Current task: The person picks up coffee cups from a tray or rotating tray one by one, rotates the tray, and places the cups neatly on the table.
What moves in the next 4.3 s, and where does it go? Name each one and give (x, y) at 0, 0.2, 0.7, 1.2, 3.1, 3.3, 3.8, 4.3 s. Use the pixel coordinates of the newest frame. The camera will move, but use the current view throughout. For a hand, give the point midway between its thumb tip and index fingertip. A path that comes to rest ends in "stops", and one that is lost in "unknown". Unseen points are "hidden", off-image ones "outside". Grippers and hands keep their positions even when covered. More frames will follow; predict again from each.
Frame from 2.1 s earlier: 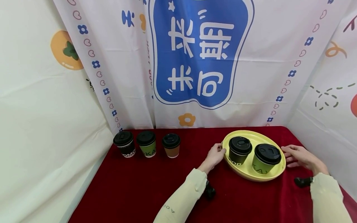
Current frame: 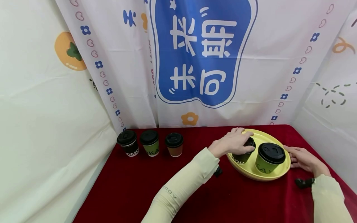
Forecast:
black coffee cup with white lettering and black lid: (243, 152) (244, 152) (243, 151) (243, 151) (212, 148) (207, 151) (188, 156) (169, 160)
left hand: (249, 141) (250, 143) (249, 143) (248, 144) (206, 135) (201, 138) (184, 142) (166, 147)

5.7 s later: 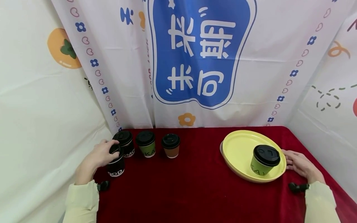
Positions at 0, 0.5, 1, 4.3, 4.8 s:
left hand: (115, 148) (113, 147) (121, 137) (216, 142) (218, 145)

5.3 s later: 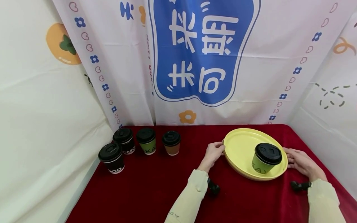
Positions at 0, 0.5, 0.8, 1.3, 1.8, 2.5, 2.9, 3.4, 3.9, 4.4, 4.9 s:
green coffee cup with black lid: (266, 159) (266, 159) (266, 159) (266, 159) (263, 159) (261, 158) (261, 158) (256, 158) (254, 157) (254, 157) (251, 155)
right hand: (275, 150) (275, 145) (273, 143) (273, 147) (277, 151) (274, 140) (272, 145) (277, 150) (277, 151) (274, 147) (277, 151)

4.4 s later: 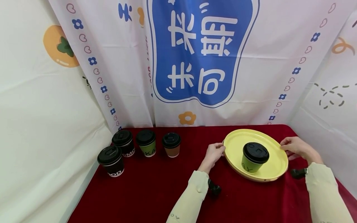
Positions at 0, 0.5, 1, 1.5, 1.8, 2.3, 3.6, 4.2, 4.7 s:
green coffee cup with black lid: (254, 157) (251, 156) (249, 154) (248, 154) (248, 154) (246, 153) (244, 152) (243, 150) (240, 145)
right hand: (274, 147) (277, 152) (279, 154) (275, 142) (273, 143) (275, 148) (271, 144) (274, 147) (280, 155)

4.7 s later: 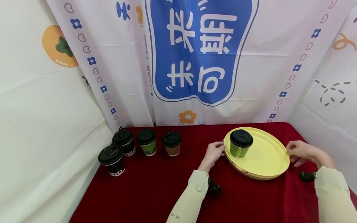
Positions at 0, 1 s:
right hand: (281, 153) (273, 148)

